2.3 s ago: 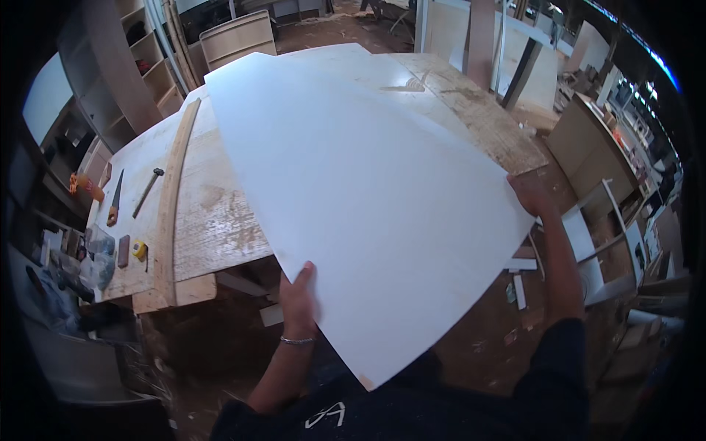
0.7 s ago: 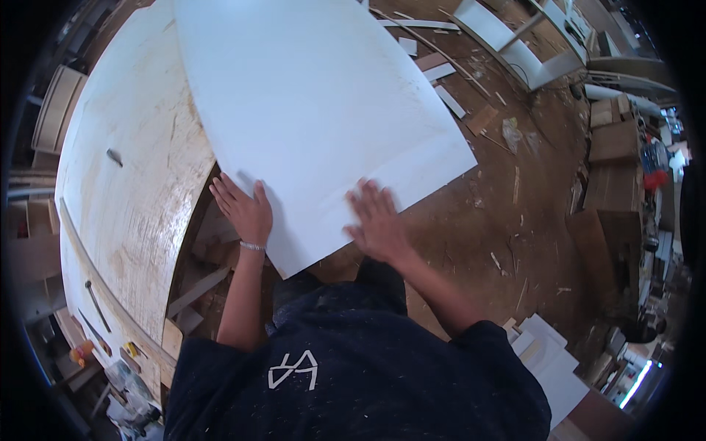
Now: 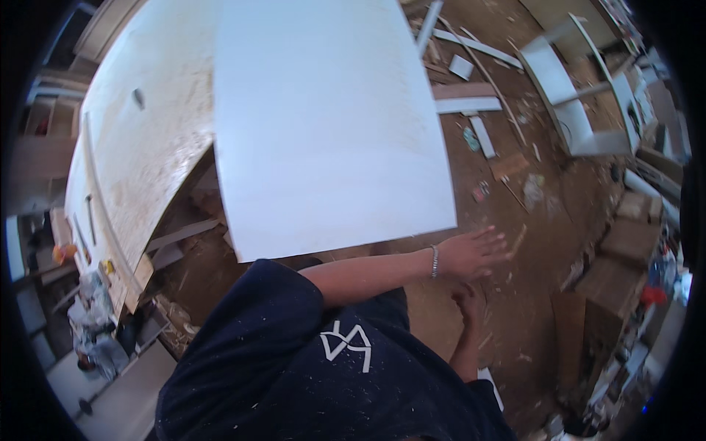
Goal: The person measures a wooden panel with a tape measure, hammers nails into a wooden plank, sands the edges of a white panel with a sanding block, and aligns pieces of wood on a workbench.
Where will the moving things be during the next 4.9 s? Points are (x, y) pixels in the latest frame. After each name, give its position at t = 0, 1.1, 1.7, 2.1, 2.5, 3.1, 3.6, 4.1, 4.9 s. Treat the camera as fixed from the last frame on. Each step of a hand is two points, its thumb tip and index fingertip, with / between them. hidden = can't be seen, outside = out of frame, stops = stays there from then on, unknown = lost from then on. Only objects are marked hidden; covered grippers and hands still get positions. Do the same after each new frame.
yellow tape measure: (108, 267) (108, 267) (108, 267) (108, 267) (108, 269) (144, 308) (266, 385) (416, 393) (607, 202)
left hand: (482, 268)/(499, 240) (155, 366)/(149, 347) (102, 336)/(102, 320) (110, 283)/(116, 270) (80, 307)/(79, 297) (125, 281)/(127, 278) (259, 360)/(264, 353) (501, 300)/(498, 293) (597, 168)/(592, 168)
right hand: (458, 292)/(464, 284) (174, 367)/(162, 354) (109, 326)/(105, 316) (61, 273)/(56, 258) (115, 276)/(106, 262) (140, 316)/(145, 299) (263, 378)/(274, 366) (402, 377)/(410, 368) (605, 205)/(596, 199)

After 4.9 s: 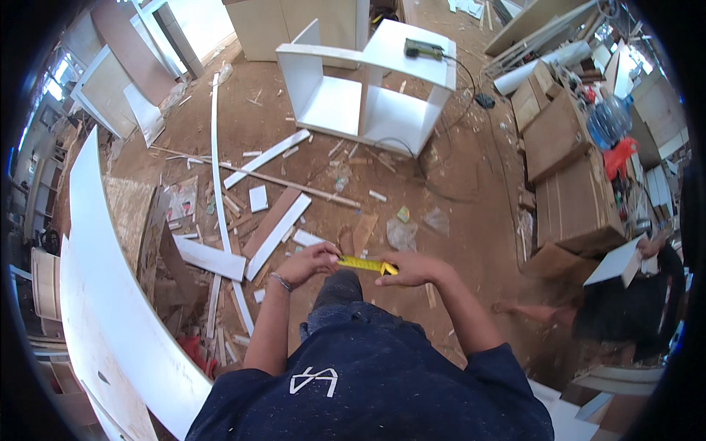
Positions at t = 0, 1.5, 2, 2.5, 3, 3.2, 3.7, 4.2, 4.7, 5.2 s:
yellow tape measure: (388, 269) (409, 11) outside outside outside outside outside outside outside outside
left hand: (335, 256)/(338, 255) (380, 53)/(374, 60) (381, 45)/(376, 50) stops
right hand: (378, 286)/(382, 270) (402, 13)/(415, 17) (375, 3)/outside outside (375, 1)/outside (375, 1)/outside (374, 2)/outside (375, 2)/outside stops

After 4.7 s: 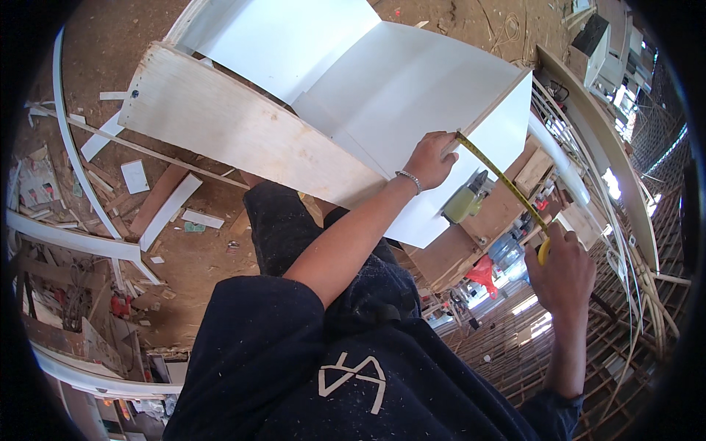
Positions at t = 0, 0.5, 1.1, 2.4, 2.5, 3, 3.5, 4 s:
yellow tape measure: (544, 251) (555, 237) (457, 271) (378, 298) (375, 301) (323, 346) (263, 387) (230, 392)
left hand: (457, 157)/(454, 136) (453, 154)/(447, 128) (437, 194)/(427, 174) (256, 336)/(257, 331) (279, 331)/(280, 325) (296, 332)/(298, 325) (253, 383)/(249, 376) (229, 392)/(224, 387)
right hand: (535, 251)/(554, 233) (549, 244)/(560, 227) (462, 267)/(454, 252) (381, 316)/(379, 303) (376, 315)/(374, 301) (320, 351)/(308, 338) (269, 387)/(258, 386) (232, 396)/(225, 396)

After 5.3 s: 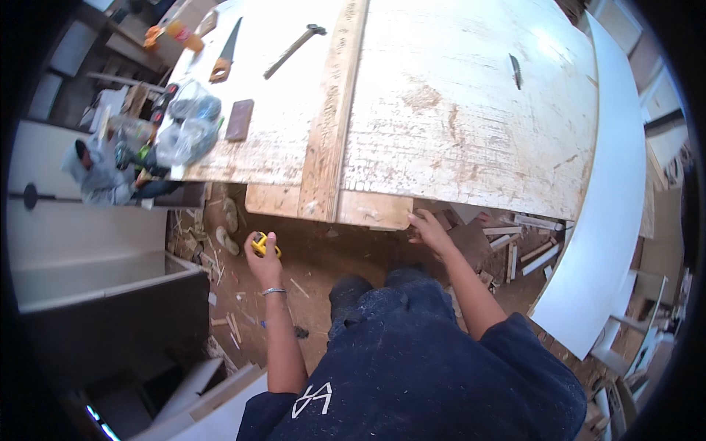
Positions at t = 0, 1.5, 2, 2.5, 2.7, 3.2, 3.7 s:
yellow tape measure: (263, 245) (277, 126) stops
long wooden T-shaped guide plank: (334, 105) (312, 61) (313, 84) (317, 88) (315, 89) (321, 60) (320, 58)
wooden-handled hammer: (295, 50) (273, 57) (315, 124) (314, 112) (312, 111) (349, 32) (347, 28)
left hand: (274, 234)/(260, 233) (289, 96)/(294, 108) (301, 99)/(306, 104) (312, 94)/(313, 112) (312, 95)/(315, 112) (312, 96)/(310, 107) (311, 96)/(309, 109)
right hand: (409, 219)/(412, 217) (302, 134)/(311, 131) (331, 140)/(331, 146) (327, 124)/(324, 129) (324, 123)/(321, 129) (354, 31)/(351, 35) (348, 29)/(347, 35)

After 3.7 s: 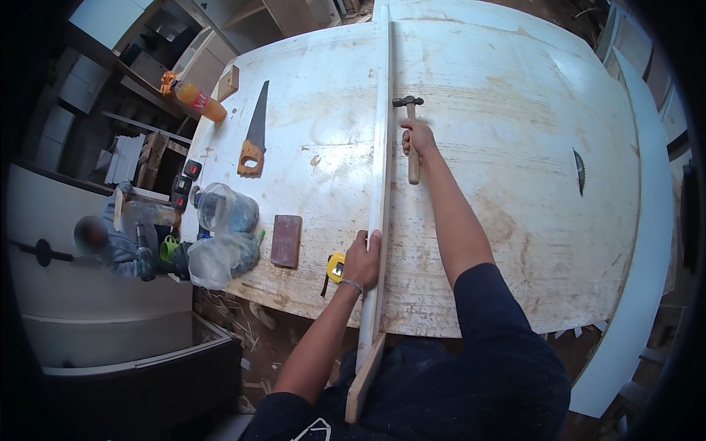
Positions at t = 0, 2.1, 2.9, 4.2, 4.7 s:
yellow tape measure: (336, 268) (336, 268) hidden (253, 289) (322, 315)
long wooden T-shaped guide plank: (382, 176) (409, 166) (407, 161) (323, 187) (323, 187)
wooden-handled hammer: (413, 135) (498, 230) (498, 233) (295, 172) (295, 172)
left hand: (376, 232)/(368, 238) (401, 110)/(400, 108) (415, 148)/(387, 126) (258, 276)/(269, 271) (327, 291)/(333, 288)
right hand: (406, 123)/(405, 131) (495, 245)/(504, 242) (494, 243)/(504, 240) (279, 249)/(289, 235) (327, 301)/(332, 295)

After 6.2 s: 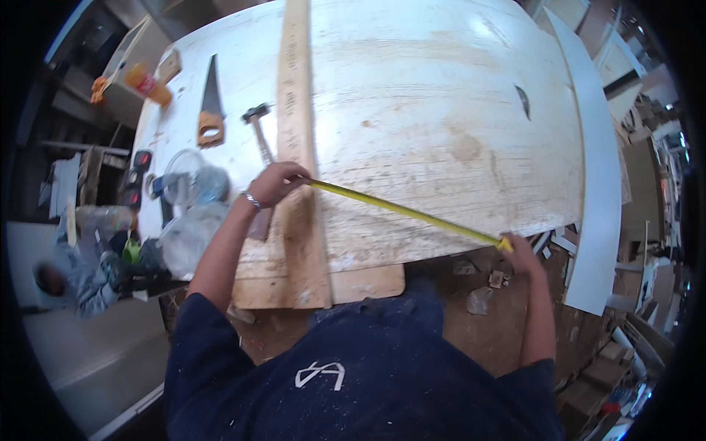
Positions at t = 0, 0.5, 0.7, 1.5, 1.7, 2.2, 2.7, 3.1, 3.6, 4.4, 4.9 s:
yellow tape measure: (505, 245) (549, 122) (542, 114) (541, 114) (541, 114) (543, 116) (536, 114) (528, 111) (527, 110) (530, 111) (534, 114)
long wooden T-shaped guide plank: (296, 132) (271, 113) (268, 110) (260, 125) (286, 114) (306, 106) (310, 101) (301, 102) (284, 109) (277, 110) (308, 104)
left hand: (303, 183)/(306, 179) (276, 124)/(276, 120) (268, 123)/(267, 117) (271, 144)/(243, 138) (297, 142)/(267, 133) (315, 137)/(286, 126) (310, 113)/(309, 107) (300, 113)/(299, 105) (291, 135)/(268, 120) (283, 137)/(264, 120) (306, 117)/(304, 113)
right hand: (500, 247)/(503, 233) (546, 127)/(543, 121) (541, 116)/(539, 111) (541, 113)/(541, 110) (541, 113)/(541, 110) (543, 115)/(543, 112) (539, 113)/(538, 111) stops

